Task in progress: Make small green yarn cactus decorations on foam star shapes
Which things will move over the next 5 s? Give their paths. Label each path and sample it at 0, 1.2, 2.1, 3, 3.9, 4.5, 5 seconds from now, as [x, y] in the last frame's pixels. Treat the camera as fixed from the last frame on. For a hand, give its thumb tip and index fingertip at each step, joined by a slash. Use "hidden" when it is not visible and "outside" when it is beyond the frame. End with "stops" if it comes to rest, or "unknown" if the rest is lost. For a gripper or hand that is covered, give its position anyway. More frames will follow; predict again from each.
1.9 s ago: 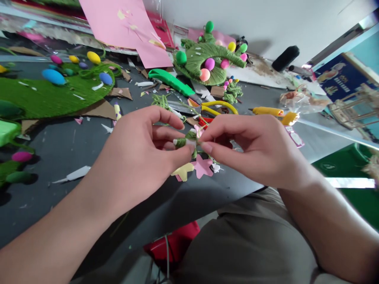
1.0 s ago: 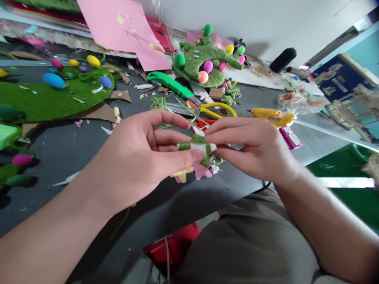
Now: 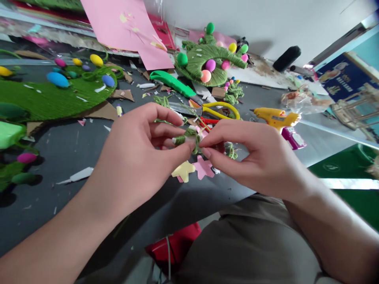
white foam star wrapped in green yarn: [189, 140] [198, 157] [191, 159] [186, 150] [190, 148] [190, 136] [192, 137]
loose green yarn strand: [165, 105] [165, 108] [210, 138] [228, 125] [182, 106] [179, 106] [179, 103]
left hand: [196, 144]/[183, 127] [210, 162]/[193, 144] [196, 165]/[188, 150] [188, 157]/[181, 144] [196, 154]/[185, 136] [192, 149]/[181, 125] [202, 147]/[186, 123]
right hand: [209, 151]/[203, 156] [212, 149]/[205, 156] [217, 125]/[219, 129] [271, 99]/[258, 102] [205, 145]/[205, 155] [213, 157]/[206, 165] [218, 150]/[206, 159]

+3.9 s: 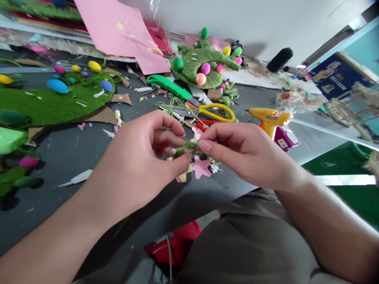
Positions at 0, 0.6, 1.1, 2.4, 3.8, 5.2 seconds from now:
white foam star wrapped in green yarn: [187, 148] [186, 137] [187, 138] [190, 152] [182, 142] [179, 135]
left hand: [192, 154]/[181, 137] [189, 149]/[177, 127] [196, 147]/[182, 125] [198, 157]/[184, 139] [186, 146]/[181, 132] [186, 136]/[175, 123]
right hand: [200, 146]/[201, 155] [208, 157]/[202, 164] [213, 149]/[201, 158] [207, 150]/[198, 155] [201, 148]/[196, 153] [199, 146]/[196, 152]

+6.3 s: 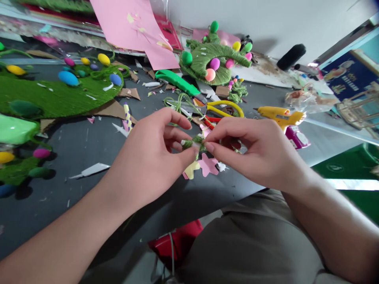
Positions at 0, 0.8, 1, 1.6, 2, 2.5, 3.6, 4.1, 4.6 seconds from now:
white foam star wrapped in green yarn: [194, 144] [191, 132] [194, 135] [198, 146] [190, 134] [198, 137] [190, 144] [174, 133] [165, 127]
loose green yarn strand: [184, 104] [183, 103] [184, 103] [185, 104] [184, 104] [184, 102] [196, 122] [189, 110] [199, 125]
left hand: [199, 148]/[191, 132] [198, 134]/[183, 121] [203, 139]/[186, 122] [203, 150]/[194, 133] [198, 137]/[186, 123] [205, 141]/[192, 121] [195, 148]/[188, 130] [176, 140]/[171, 121] [174, 133]/[159, 118]
right hand: [209, 146]/[208, 152] [212, 144]/[202, 147] [211, 145]/[205, 149] [214, 148]/[214, 154] [211, 146]/[201, 152] [217, 146]/[205, 152] [216, 137]/[208, 141] [228, 92]/[216, 92] [225, 125]/[218, 110]

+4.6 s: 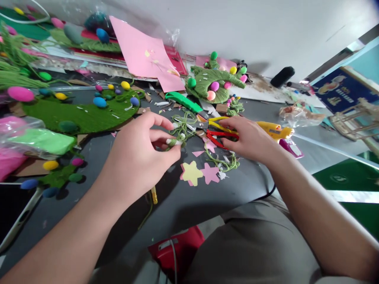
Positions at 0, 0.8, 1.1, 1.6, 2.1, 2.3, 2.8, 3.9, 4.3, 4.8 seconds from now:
white foam star wrapped in green yarn: [176, 141] [169, 146] [169, 145] [169, 146] [174, 144] [176, 144] [167, 139] [189, 148] [202, 151] [202, 151]
scissors with red and yellow handles: [213, 130] [242, 139] [235, 143] [233, 145] [236, 131] [230, 123] [238, 139] [222, 123] [208, 126] [208, 126]
left hand: [183, 146]/[171, 134] [176, 150]/[162, 131] [173, 149]/[162, 131] [175, 147]/[162, 131] [180, 148]/[167, 129] [183, 147]/[170, 127] [176, 142]/[160, 123] [193, 151]/[182, 133] [206, 156]/[196, 141] [207, 155]/[196, 139]
right hand: [225, 137]/[218, 125] [246, 146]/[250, 131] [243, 148]/[245, 138] [243, 151]/[246, 144] [243, 141]/[248, 133] [237, 136]/[239, 125] [247, 144]/[249, 135] [226, 132]/[226, 122] [219, 139]/[209, 137] [214, 153]/[211, 152]

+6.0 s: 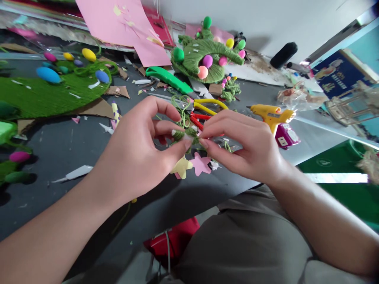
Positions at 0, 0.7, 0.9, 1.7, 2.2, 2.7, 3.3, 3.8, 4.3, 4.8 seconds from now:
white foam star wrapped in green yarn: [186, 137] [187, 131] [188, 131] [176, 119] [177, 118] [177, 119] [174, 117] [180, 123] [183, 124] [187, 133]
yellow hot glue gun: [272, 116] [272, 116] [280, 115] [260, 124] [258, 130] [255, 132] [258, 129] [277, 112] [279, 110] [284, 105]
left hand: [197, 142]/[179, 123] [196, 138]/[177, 119] [196, 136]/[176, 115] [185, 125]/[164, 110] [187, 126]/[165, 110] [188, 125]/[166, 110] [186, 122]/[162, 108] [187, 129]/[167, 111] [187, 130]/[168, 112] [194, 139]/[176, 116]

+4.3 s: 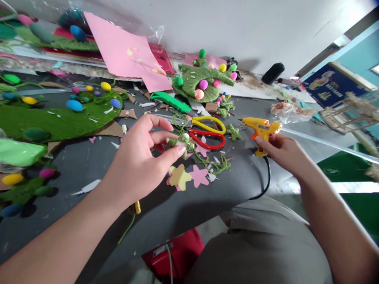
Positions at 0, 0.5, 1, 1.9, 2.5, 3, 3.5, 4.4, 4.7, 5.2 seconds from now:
white foam star wrapped in green yarn: [182, 142] [185, 150] [189, 158] [188, 157] [192, 163] [193, 166] [193, 166] [191, 164] stops
left hand: [185, 147]/[169, 133] [191, 155]/[176, 136] [195, 163]/[183, 142] [194, 160]/[181, 142] [198, 171]/[191, 146] [197, 173]/[193, 146] [198, 174]/[193, 148] [197, 171]/[191, 145] stops

